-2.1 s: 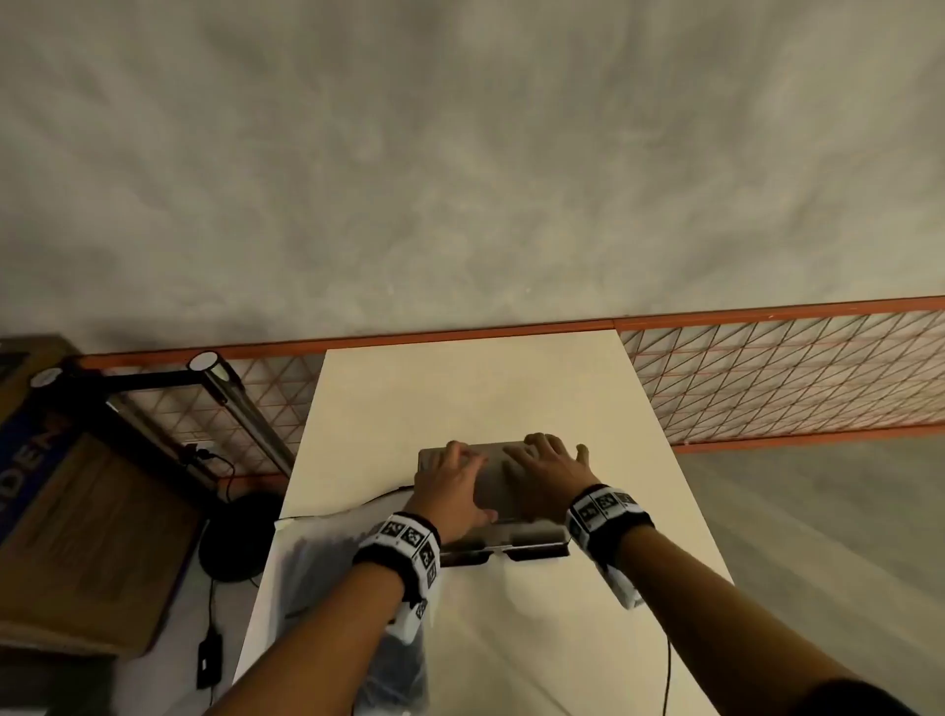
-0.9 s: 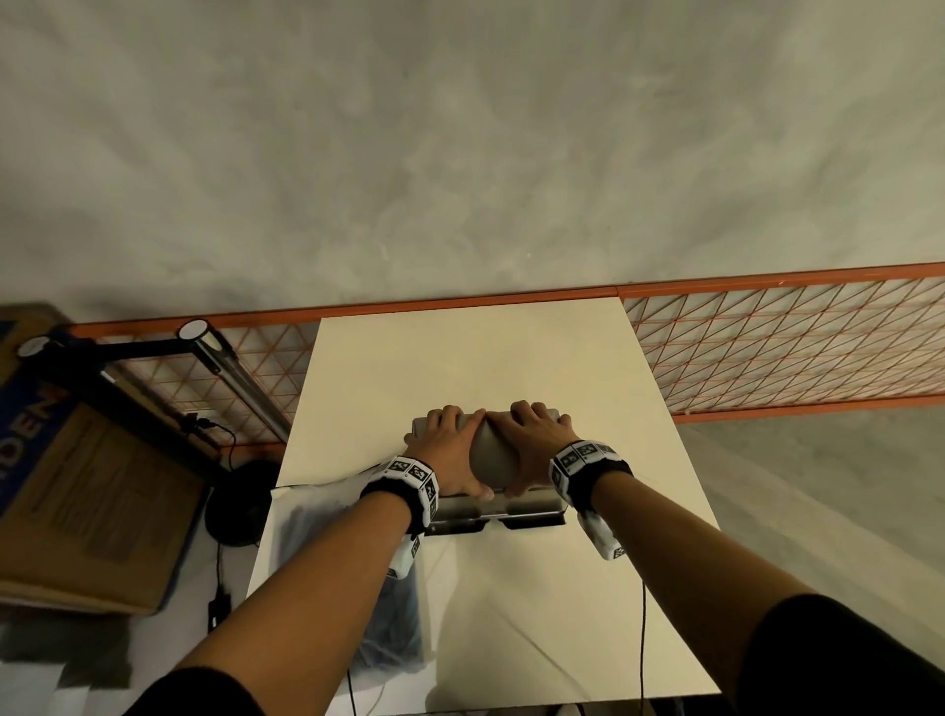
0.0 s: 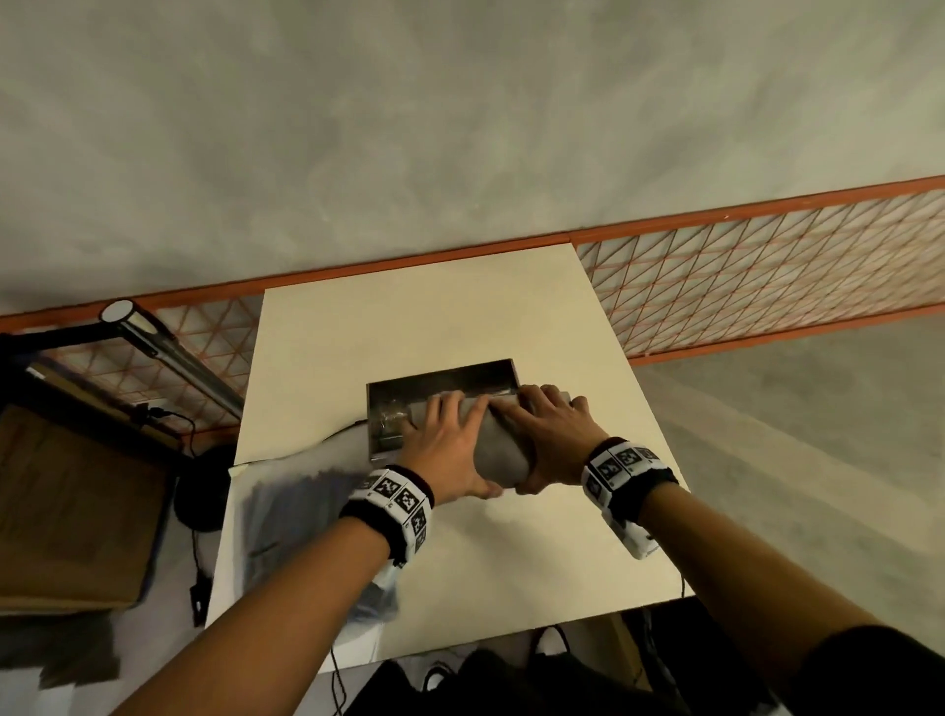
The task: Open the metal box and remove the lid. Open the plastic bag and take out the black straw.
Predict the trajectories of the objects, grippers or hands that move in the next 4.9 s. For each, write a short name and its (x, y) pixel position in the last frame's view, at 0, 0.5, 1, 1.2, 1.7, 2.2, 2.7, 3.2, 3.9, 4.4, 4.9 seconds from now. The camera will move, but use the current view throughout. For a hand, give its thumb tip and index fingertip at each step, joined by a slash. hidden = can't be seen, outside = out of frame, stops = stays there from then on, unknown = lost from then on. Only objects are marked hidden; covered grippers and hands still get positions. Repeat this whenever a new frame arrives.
curved metal lid: (495, 440) (563, 501) (578, 545) (586, 543) (589, 545) (601, 541) (644, 530) stops
translucent plastic zip bag: (300, 531) (300, 531) (300, 531) (300, 531) (300, 531) (300, 531) (317, 542) (317, 545) (317, 542) (388, 483) (386, 519)
left hand: (501, 492)/(482, 397) (570, 560)/(567, 462) (584, 607)/(579, 509) (593, 607)/(591, 512) (598, 605)/(592, 513) (523, 536)/(518, 512) (290, 567)/(267, 553) (296, 575)/(250, 571) (284, 607)/(293, 571) (304, 515)/(317, 498) (323, 536)/(343, 508)
right hand: (515, 496)/(493, 401) (601, 565)/(579, 461) (632, 611)/(592, 506) (641, 610)/(599, 507) (640, 602)/(602, 503) (543, 557)/(541, 532) (386, 559)/(400, 561) (350, 561)/(369, 537) (339, 566)/(335, 535) (418, 525)/(404, 497) (424, 514)/(408, 494)

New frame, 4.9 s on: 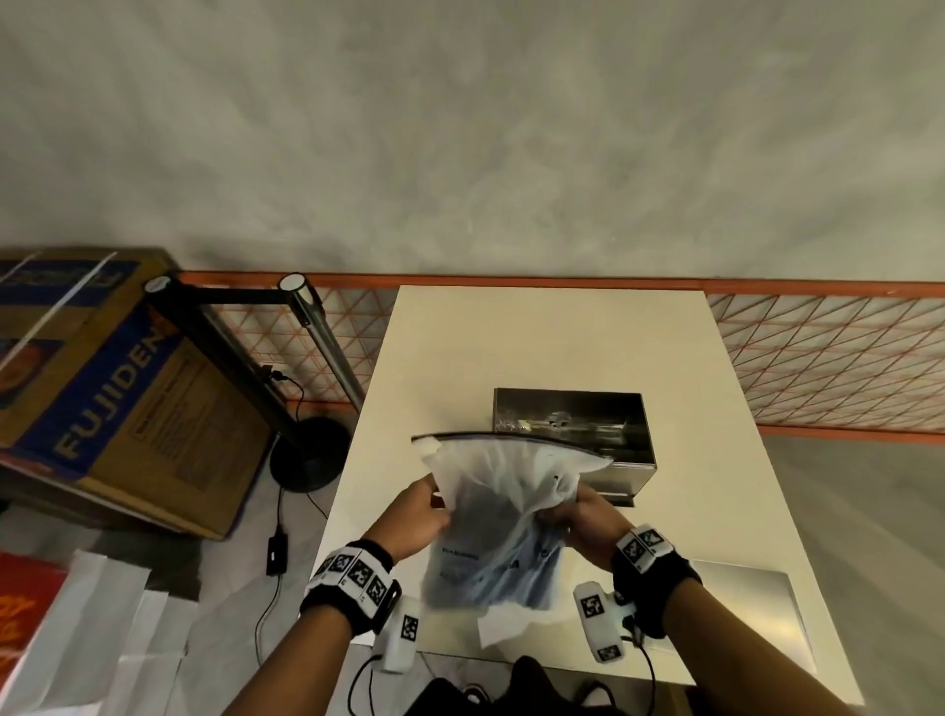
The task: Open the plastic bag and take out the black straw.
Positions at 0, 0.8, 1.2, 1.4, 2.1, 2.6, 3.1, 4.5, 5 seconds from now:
translucent plastic zip bag: (499, 518) (503, 483) (526, 491) (541, 479) (551, 494) (556, 493) (571, 513) (555, 512) (559, 507)
left hand: (447, 518)/(463, 496) (425, 451)/(424, 461) (467, 583)/(472, 556) (469, 562)/(475, 557) (507, 491)/(498, 483) (469, 425)/(446, 399) (611, 427)/(604, 426) (557, 436)/(557, 437) (514, 441)/(511, 447)
right hand: (540, 523)/(525, 500) (571, 461)/(563, 441) (587, 447)/(592, 452) (609, 436)/(609, 440) (595, 440)/(587, 450) (641, 421)/(622, 423) (618, 423)/(598, 438) (557, 414)/(580, 435) (582, 412)/(607, 440)

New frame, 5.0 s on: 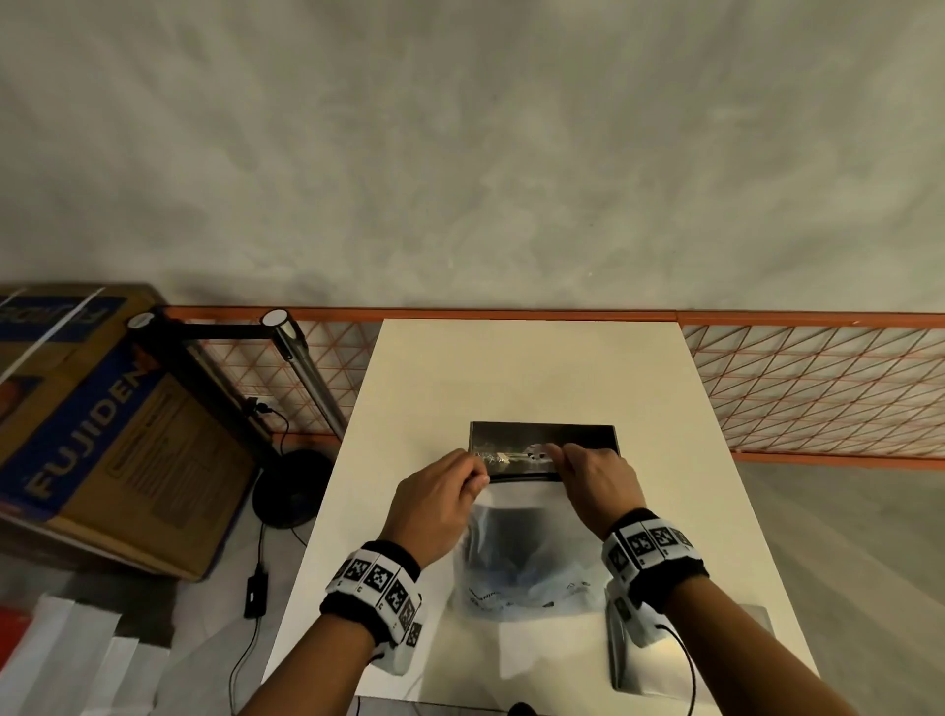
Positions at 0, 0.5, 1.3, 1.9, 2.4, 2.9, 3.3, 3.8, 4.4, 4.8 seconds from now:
translucent plastic zip bag: (529, 543) (515, 554) (511, 549) (512, 550) (511, 552) (513, 553) (511, 550) (507, 543) (494, 535) (492, 531)
left hand: (483, 477)/(480, 483) (482, 480)/(481, 484) (436, 484)/(438, 493) (435, 478)/(448, 475) (446, 486)/(450, 483) (436, 486)/(449, 483) (453, 490)/(464, 481) (434, 477)/(447, 473) (411, 454)/(411, 477) (442, 485)/(449, 446)
right hand: (550, 447)/(574, 474) (483, 467)/(511, 490) (492, 462)/(512, 476) (469, 478)/(487, 474) (460, 476)/(453, 470) (462, 487)/(466, 479) (467, 481)/(481, 478) (498, 471)/(525, 477) (558, 456)/(565, 476) (540, 476)/(523, 444)

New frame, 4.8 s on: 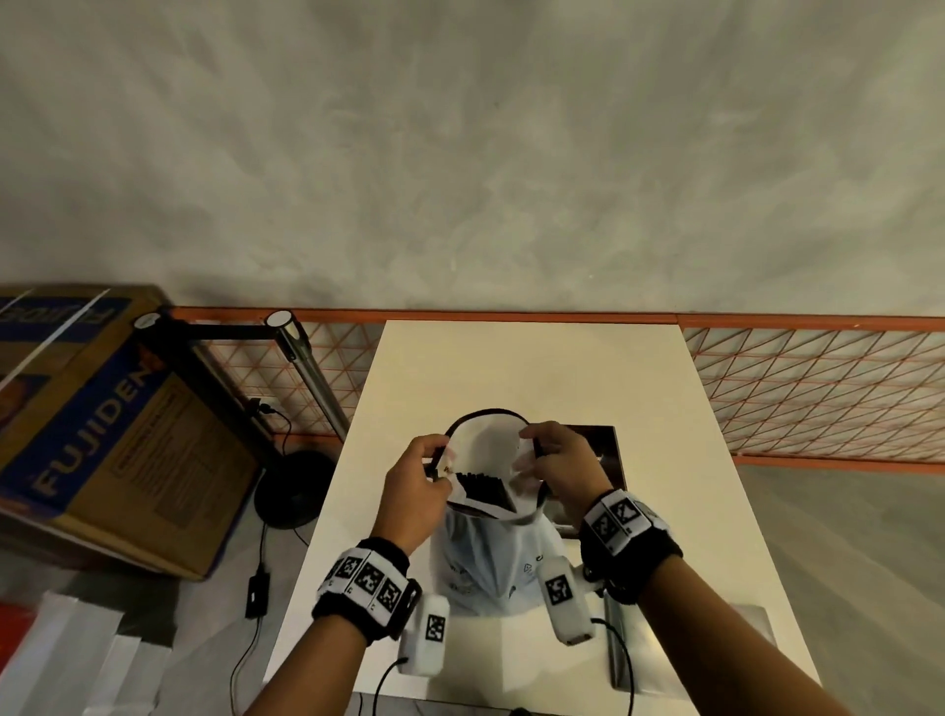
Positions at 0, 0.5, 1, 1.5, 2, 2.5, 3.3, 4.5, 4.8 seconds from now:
translucent plastic zip bag: (493, 528) (496, 523) (487, 522) (485, 530) (487, 535) (478, 532) (464, 535) (477, 552) (482, 555)
bundle of black straws: (484, 492) (481, 491) (474, 496) (472, 491) (466, 500) (476, 511) (462, 505) (467, 517) (473, 528)
left hand: (443, 484)/(451, 445) (418, 518)/(427, 463) (423, 468)/(435, 459) (439, 484)/(425, 443) (418, 522)/(432, 468) (443, 541)/(462, 469) (432, 525)/(414, 456) (437, 517)/(416, 473) (445, 489)/(458, 489)
right hand: (540, 475)/(524, 444) (564, 463)/(557, 459) (530, 448)/(528, 472) (516, 453)/(524, 440) (537, 515)/(515, 469) (514, 544)/(498, 484) (490, 551)/(483, 498) (513, 537)/(498, 498) (509, 498)/(498, 493)

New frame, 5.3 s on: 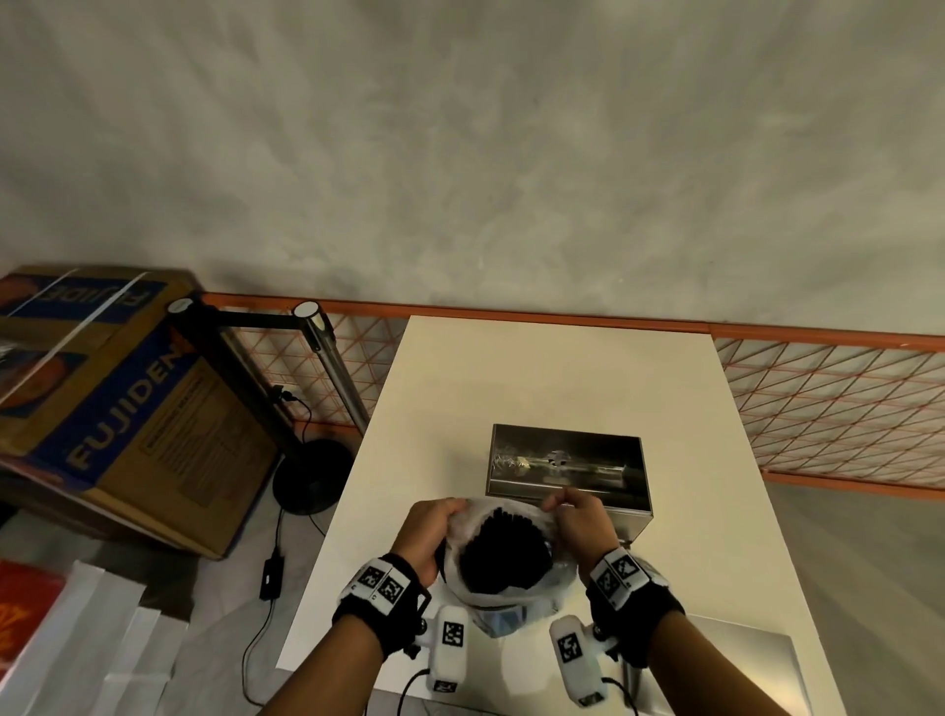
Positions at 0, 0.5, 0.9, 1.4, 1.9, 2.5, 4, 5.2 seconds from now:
translucent plastic zip bag: (506, 576) (513, 574) (504, 548) (497, 548) (499, 566) (497, 581) (518, 579) (503, 556)
bundle of black straws: (503, 552) (505, 539) (501, 509) (495, 512) (494, 531) (492, 541) (511, 563) (504, 522)
left hand: (466, 510)/(480, 515) (478, 529)/(472, 515) (447, 527)/(444, 474) (468, 558)/(488, 522) (442, 572)/(461, 558) (460, 514)/(461, 504) (465, 514)/(459, 510) (480, 539)/(467, 549)
right hand: (561, 526)/(541, 518) (526, 525)/(529, 514) (532, 521)/(541, 488) (531, 553)/(522, 550) (557, 576)/(533, 553) (527, 516)/(524, 502) (568, 514)/(555, 528) (551, 560)/(535, 545)

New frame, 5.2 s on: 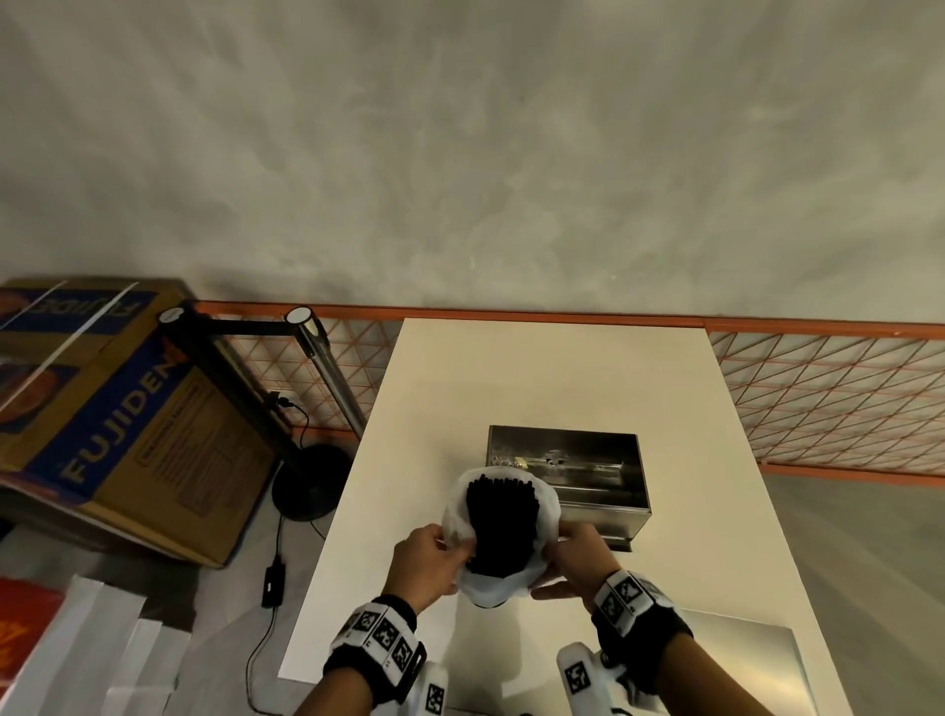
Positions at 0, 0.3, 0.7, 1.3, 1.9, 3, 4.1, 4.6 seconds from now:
translucent plastic zip bag: (502, 558) (504, 554) (500, 559) (504, 564) (504, 575) (520, 593) (526, 583) (524, 583)
bundle of black straws: (502, 524) (500, 518) (500, 524) (506, 526) (497, 551) (513, 558) (512, 545) (521, 532)
left hand: (478, 542)/(466, 553) (477, 537)/(473, 544) (463, 561)/(471, 551) (446, 585)/(465, 549) (456, 518)/(464, 519) (500, 645)/(495, 588) (503, 612)/(475, 510) (503, 594)/(486, 538)
right hand: (551, 561)/(534, 546) (543, 558)/(529, 539) (526, 549)/(536, 534) (567, 561)/(552, 546) (544, 532)/(533, 535) (536, 622)/(539, 601) (524, 602)/(526, 558) (553, 575)/(553, 535)

